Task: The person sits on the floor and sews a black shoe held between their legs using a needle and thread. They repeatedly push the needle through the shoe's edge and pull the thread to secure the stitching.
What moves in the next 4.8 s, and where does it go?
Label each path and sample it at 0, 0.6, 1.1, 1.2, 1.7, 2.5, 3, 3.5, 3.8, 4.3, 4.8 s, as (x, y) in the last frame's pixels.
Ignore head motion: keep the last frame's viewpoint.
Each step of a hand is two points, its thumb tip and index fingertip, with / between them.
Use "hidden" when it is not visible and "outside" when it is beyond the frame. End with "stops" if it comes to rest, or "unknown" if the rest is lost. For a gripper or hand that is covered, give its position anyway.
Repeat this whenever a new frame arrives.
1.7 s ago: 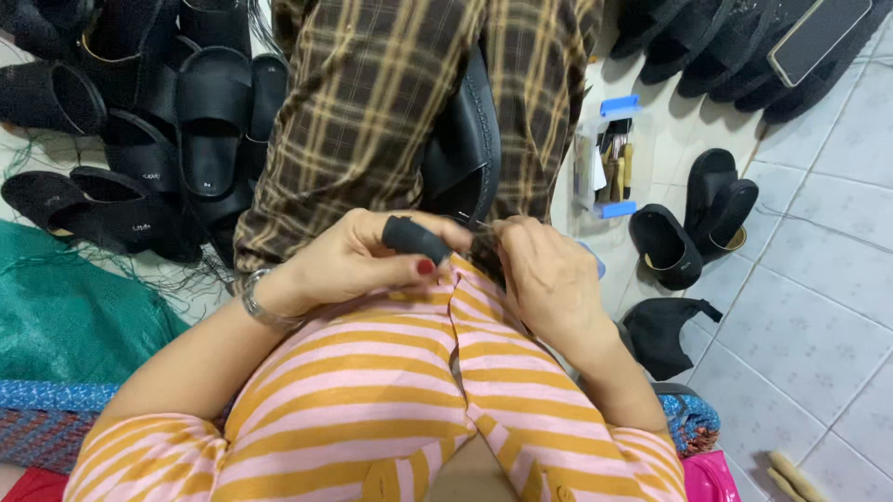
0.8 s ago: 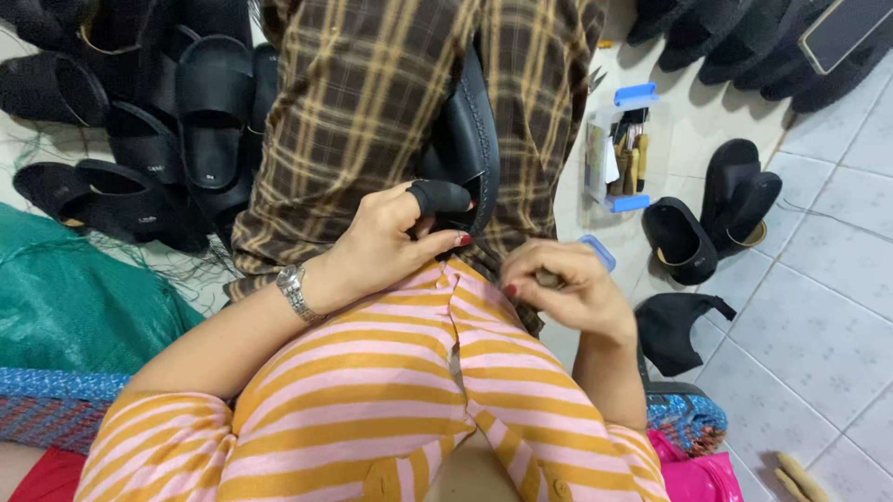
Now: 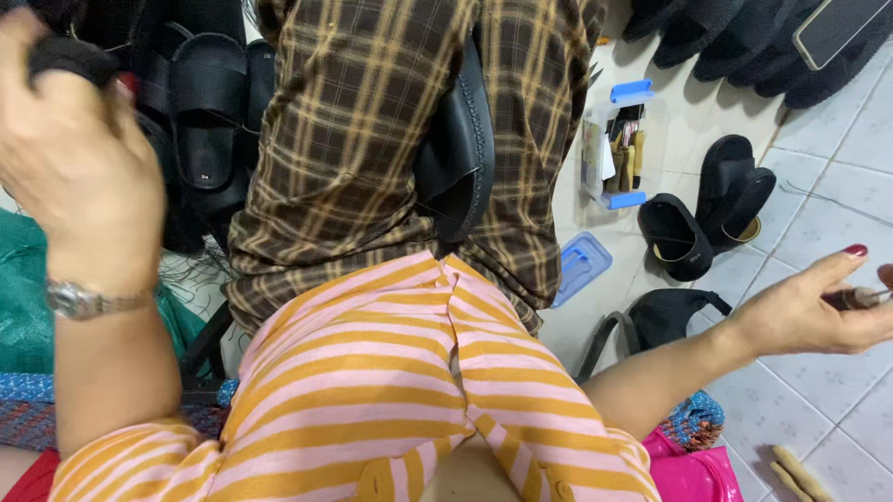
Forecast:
black slide sandal: (458, 146) (460, 132) (458, 96) (464, 95) (446, 97) (462, 101) (464, 100) (460, 121) stops
wooden-handled sewing awl: (851, 298) (514, 233) (564, 170) (561, 173) (520, 215) (534, 212) (500, 202) (495, 217) (484, 222) (502, 229) (547, 263)
thin black thread: hidden hidden (573, 146) (572, 148) hidden hidden hidden (447, 207) (455, 215) (465, 225) hidden
left hand: (141, 76)/(112, 90) (454, 189)/(428, 198) (339, 147)/(323, 139) (301, 120)/(286, 84) (444, 212)/(445, 135) (450, 237)/(463, 127) (477, 202)/(459, 139) (436, 249)/(441, 235) (442, 223)/(449, 205) (447, 244)/(461, 227) (460, 221)/(469, 202)
right hand: (846, 259)/(865, 256) (476, 214)/(477, 220) (512, 177)/(526, 131) (512, 176)/(524, 137) (479, 204)/(483, 170) (522, 225)/(492, 190) (506, 215)/(478, 186) (505, 230)/(500, 212) (503, 236)/(489, 219) (519, 242)/(488, 221) (496, 268)/(500, 267)

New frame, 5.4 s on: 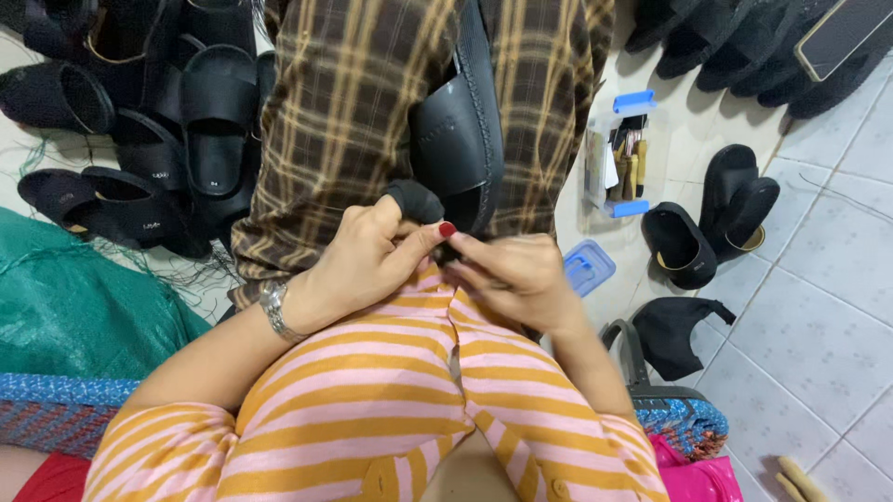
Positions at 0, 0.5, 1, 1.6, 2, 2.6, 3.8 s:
wooden-handled sewing awl: (591, 228) (630, 186) (508, 263) (518, 253) (524, 247) (516, 249) (562, 300)
thin black thread: hidden hidden hidden (443, 301) (419, 219) hidden hidden
left hand: (440, 232)/(439, 228) (402, 202)/(391, 180) (445, 258)/(406, 268) (428, 224)/(438, 239) (352, 183)/(263, 64) (472, 238)/(469, 166) (456, 252)/(470, 227)
right hand: (464, 268)/(456, 250) (625, 201)/(669, 142) (469, 251)/(477, 240) (460, 319)/(440, 317) (511, 264)/(493, 228) (516, 266)/(483, 226) (547, 308)/(534, 272)

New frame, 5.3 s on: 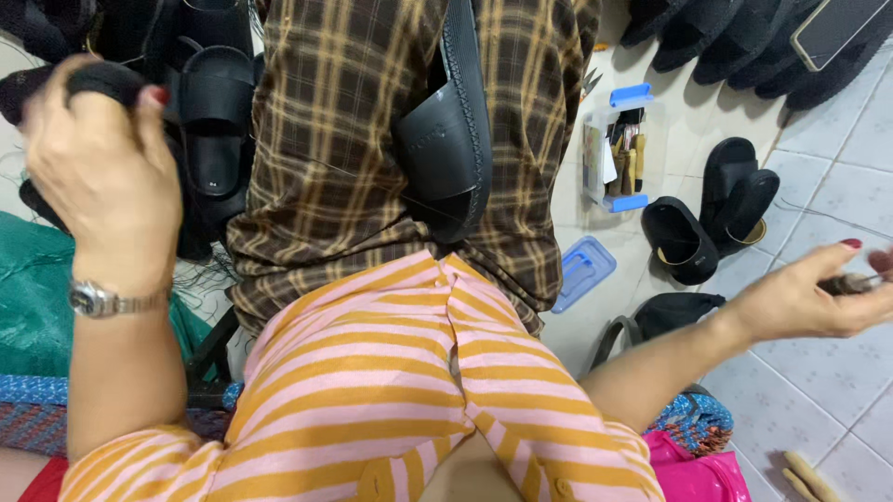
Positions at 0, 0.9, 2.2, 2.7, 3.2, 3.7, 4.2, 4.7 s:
black slide sandal: (446, 132) (448, 121) (456, 115) (443, 122) (442, 126) (454, 120) (440, 124) (442, 125)
wooden-handled sewing awl: (846, 284) (516, 237) (487, 209) (486, 226) (520, 235) (507, 227) (473, 222) (475, 223)
thin black thread: hidden hidden hidden hidden (417, 211) (427, 217) (436, 223) (446, 229)
left hand: (185, 92)/(144, 119) (447, 196)/(408, 207) (463, 224)/(438, 148) (461, 247)/(435, 207) (304, 153)/(236, 133) (464, 222)/(446, 151) (429, 236)/(424, 188) (433, 235)/(439, 214)
right hand: (842, 251)/(861, 241) (475, 224)/(472, 230) (482, 225)/(467, 203) (492, 238)/(479, 220) (513, 251)/(489, 216) (508, 241)/(473, 209) (475, 237)/(473, 214) (491, 233)/(480, 219)

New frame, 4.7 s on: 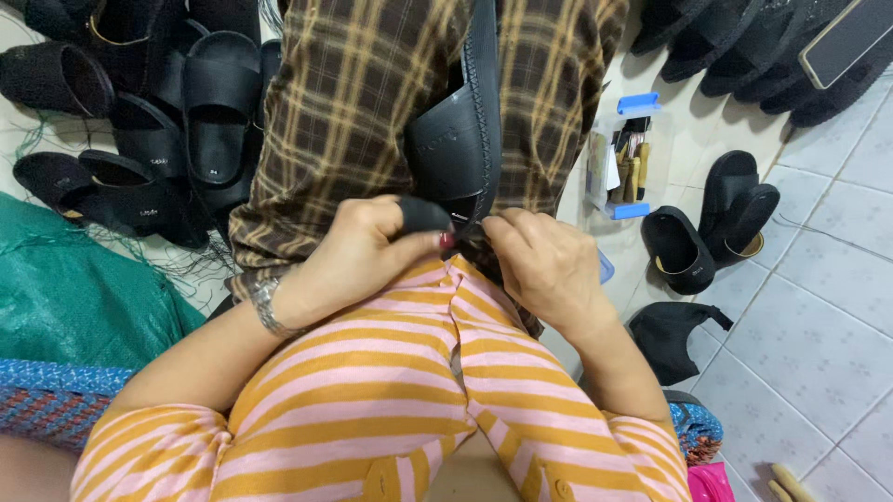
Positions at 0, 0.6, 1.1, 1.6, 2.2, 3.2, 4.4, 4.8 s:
wooden-handled sewing awl: (483, 227) (483, 229) (482, 222) (579, 278) (579, 258) hidden hidden (527, 256)
thin black thread: (453, 231) (446, 216) (441, 204) hidden hidden (450, 228) hidden hidden
left hand: (440, 238)/(448, 216) (449, 246)/(457, 229) (435, 215)/(433, 200) (462, 237)/(470, 206) (460, 212)/(458, 208) (433, 226)/(437, 225) (266, 126)/(252, 155) (445, 263)/(410, 260)
right hand: (498, 237)/(488, 224) (513, 248)/(488, 226) (492, 240)/(477, 222) (544, 276)/(539, 242) (539, 264)/(542, 269) (453, 239)/(452, 231) (680, 239)/(694, 255) (489, 234)/(494, 215)

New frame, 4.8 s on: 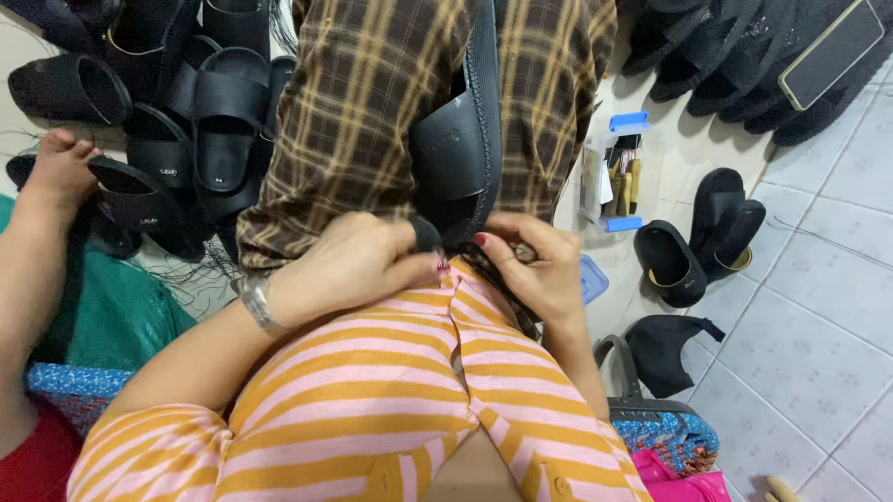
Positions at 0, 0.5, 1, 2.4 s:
black slide sandal: (459, 137) (454, 127) (459, 122) (444, 106)
wooden-handled sewing awl: (523, 252) (511, 235) (530, 181) hidden
left hand: (445, 258)/(411, 256) (451, 196)/(411, 209) (407, 196)/(382, 196) (439, 262)/(446, 228)
right hand: (487, 232)/(492, 213) (477, 214)/(475, 221) (486, 181)/(491, 151) (455, 280)/(448, 274)

